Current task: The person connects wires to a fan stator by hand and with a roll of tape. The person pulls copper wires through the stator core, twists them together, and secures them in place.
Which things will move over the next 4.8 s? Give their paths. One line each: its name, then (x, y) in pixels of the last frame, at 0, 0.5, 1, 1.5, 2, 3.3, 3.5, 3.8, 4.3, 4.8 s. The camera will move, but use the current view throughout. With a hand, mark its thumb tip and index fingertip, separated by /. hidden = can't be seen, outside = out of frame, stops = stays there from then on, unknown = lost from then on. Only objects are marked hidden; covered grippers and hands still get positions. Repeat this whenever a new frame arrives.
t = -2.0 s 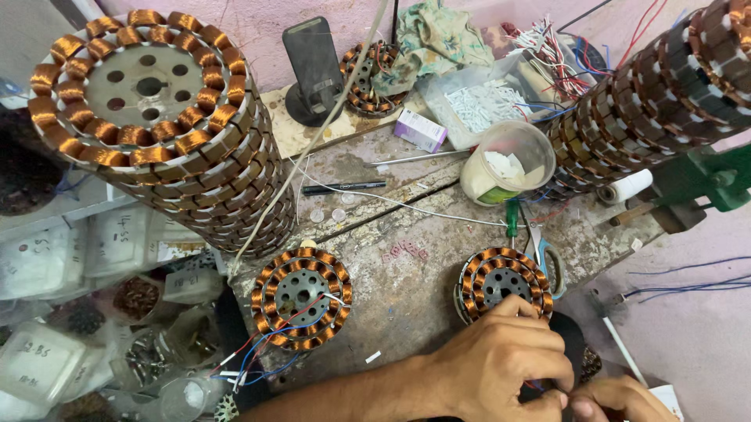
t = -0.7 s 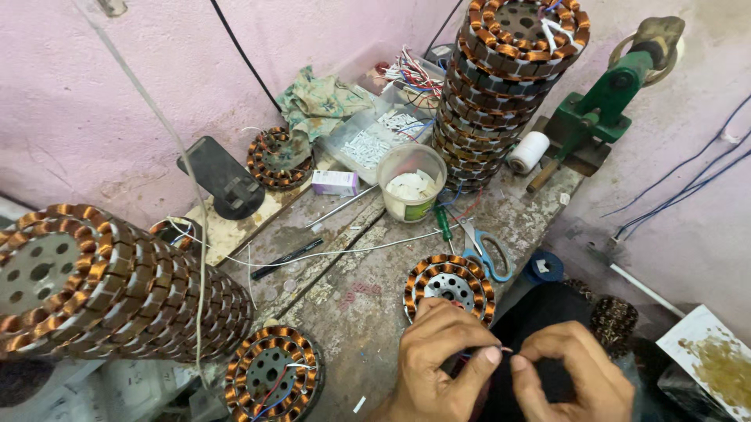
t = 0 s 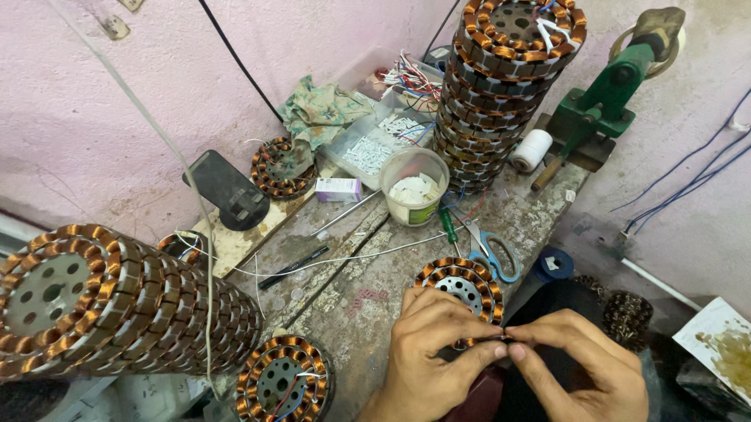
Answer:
left hand: (504, 348)/(495, 330) (499, 352)/(492, 340) (489, 343)/(483, 334) (452, 311)/(438, 306) (437, 302)/(428, 295) (442, 328)/(445, 275) (449, 323)/(451, 273) (453, 319)/(453, 263) (423, 288)/(410, 255) (413, 269)/(408, 269)
right hand: (513, 344)/(520, 329) (526, 342)/(530, 339) (507, 345)/(515, 335) (575, 339)/(575, 330) (568, 323)/(581, 329) (473, 343)/(486, 278) (476, 339)/(492, 279) (472, 329)/(488, 278) (433, 364)/(438, 254) (524, 82)/outside

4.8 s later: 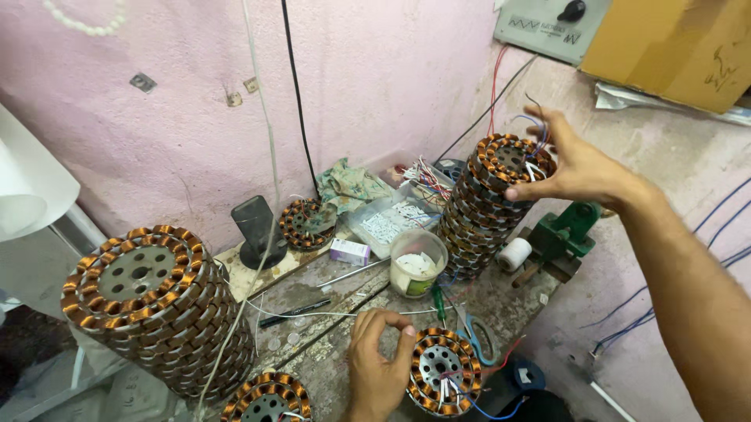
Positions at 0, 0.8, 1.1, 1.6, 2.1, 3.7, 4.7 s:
copper-wound fan stator with lead wires: (441, 369) (441, 369) (441, 369) (435, 363) (479, 356) (497, 292) (497, 292)
copper-wound fan stator with lead wires: (266, 406) (266, 406) (266, 406) (266, 406) (266, 406) (266, 406) (330, 388)
left hand: (408, 329)/(403, 329) (403, 330)/(403, 328) (397, 333)/(403, 326) (388, 344)/(404, 333) (392, 342)/(405, 328) (418, 348)/(417, 343) (417, 351)/(411, 344)
right hand: (511, 198)/(530, 104) (554, 229)/(579, 196) (503, 401)/(513, 354) (414, 418)/(452, 318) (454, 400)/(529, 314) (408, 406)/(451, 361) outside/(316, 335)

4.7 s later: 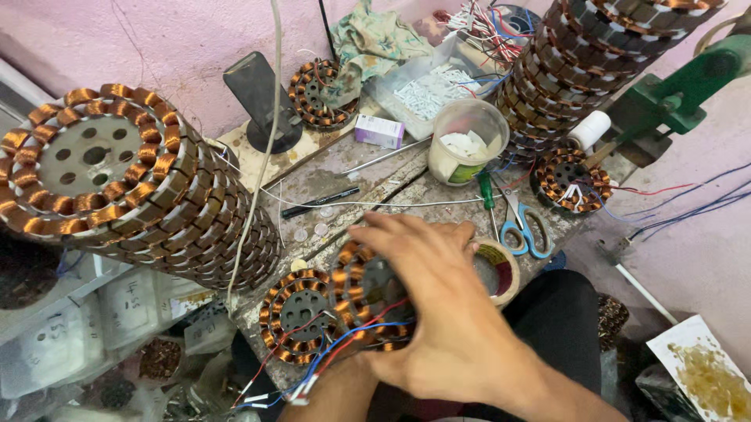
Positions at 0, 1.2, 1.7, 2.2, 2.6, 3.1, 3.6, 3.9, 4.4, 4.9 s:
copper-wound fan stator with lead wires: (381, 293) (474, 277) (473, 275) (479, 281) (480, 275) (486, 272) (481, 271) (484, 266) stops
left hand: (469, 249)/(461, 241) (427, 287)/(428, 241) (433, 267)/(439, 253) (443, 268)/(463, 234) (441, 274)/(478, 246) (455, 283)/(482, 264) (434, 266)/(453, 258) (440, 257)/(444, 243) (438, 253)/(438, 237) (418, 237)/(419, 213)
right hand: (374, 358)/(365, 235) (447, 307)/(461, 240) (492, 262)/(492, 246) (460, 272)/(464, 252) (478, 264)/(486, 246) (467, 272)/(471, 254) (464, 278)/(476, 263) (486, 298)/(494, 258) (500, 287)/(492, 271) (487, 303)/(500, 280)

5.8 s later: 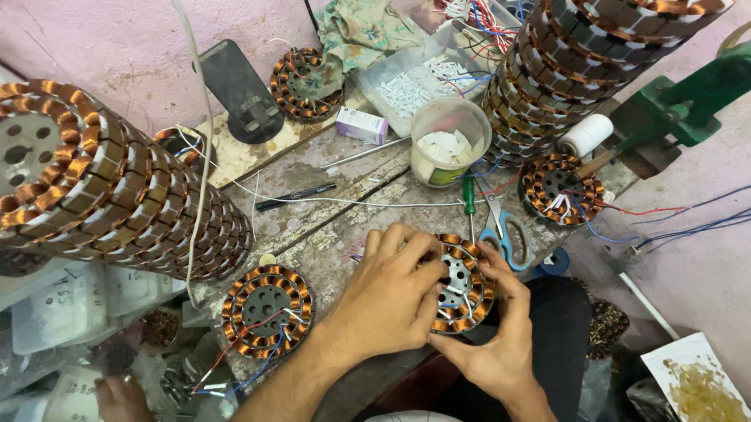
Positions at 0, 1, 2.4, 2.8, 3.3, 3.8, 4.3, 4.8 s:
left hand: (432, 295)/(439, 279) (445, 295)/(454, 281) (462, 294)/(461, 286) (458, 295)/(454, 287) (454, 297)/(456, 291) (460, 295)/(467, 283) (431, 312)/(435, 297) (431, 309)/(444, 296)
right hand: (426, 331)/(487, 262) (467, 299)/(470, 287) (467, 302)/(469, 285) (466, 301)/(467, 291) (462, 304)/(464, 291) (476, 310)/(479, 285) (457, 308)/(458, 297) (456, 312)/(459, 294)

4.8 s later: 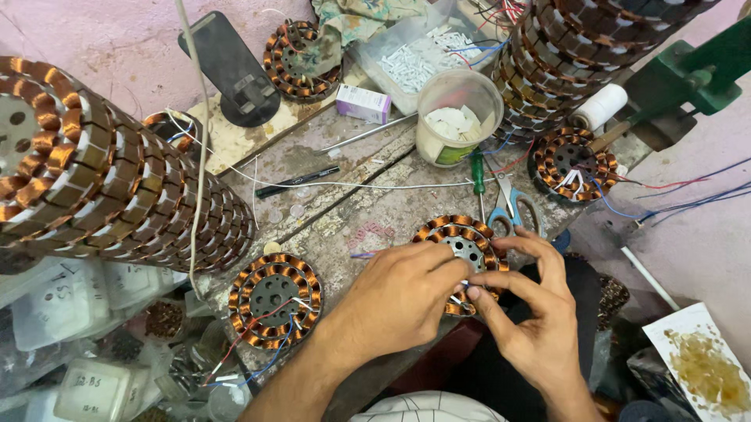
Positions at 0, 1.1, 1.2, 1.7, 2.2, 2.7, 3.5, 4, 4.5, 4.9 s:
left hand: (450, 294)/(463, 280) (451, 288)/(453, 276) (450, 288)/(452, 275) (457, 291)/(468, 279) (455, 303)/(459, 292) (460, 301)/(461, 289) (463, 308)/(465, 301) (473, 294)/(490, 263) (455, 287)/(442, 286) (465, 308)/(460, 276)
right hand: (474, 295)/(476, 277) (473, 291)/(478, 277) (473, 292)/(478, 278) (488, 297)/(488, 277) (477, 308)/(482, 294) (476, 301)/(481, 290) (470, 321)/(499, 259) (443, 317)/(509, 223) (500, 266)/(503, 212) (502, 267)/(501, 248)

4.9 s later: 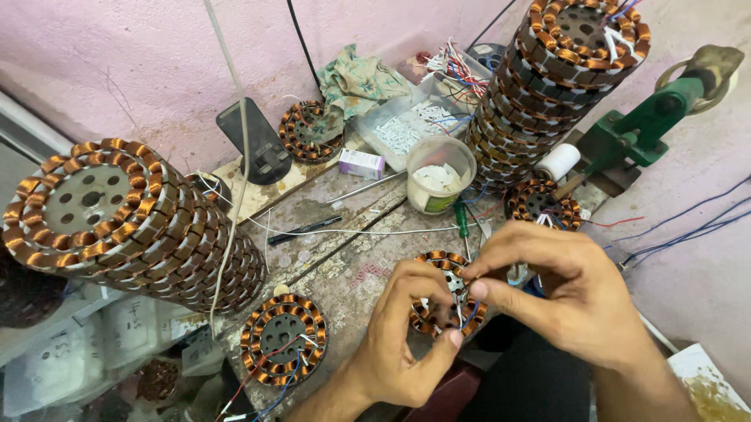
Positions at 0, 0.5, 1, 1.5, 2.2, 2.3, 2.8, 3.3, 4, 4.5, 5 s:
small red rubber band: hidden hidden hidden hidden hidden hidden hidden hidden (494, 336) (495, 348) (499, 352)
left hand: (450, 330)/(442, 298) (462, 321)/(461, 307) (474, 344)/(468, 332) (470, 335)/(471, 326) (479, 334)/(485, 318) (478, 334)/(485, 319) (488, 352)/(493, 334) (480, 368)/(498, 343) (458, 324)/(465, 305) (476, 343)/(485, 317) (487, 356)/(496, 326)
right hand: (476, 291)/(474, 275) (476, 326)/(486, 311) (481, 346)/(487, 327) (494, 339)/(499, 322) (505, 338)/(509, 319) (506, 343)/(504, 320) (477, 282)/(445, 253) (385, 259)/(377, 251) (508, 358)/(513, 339) (497, 362)/(519, 350) (496, 363)/(510, 346)

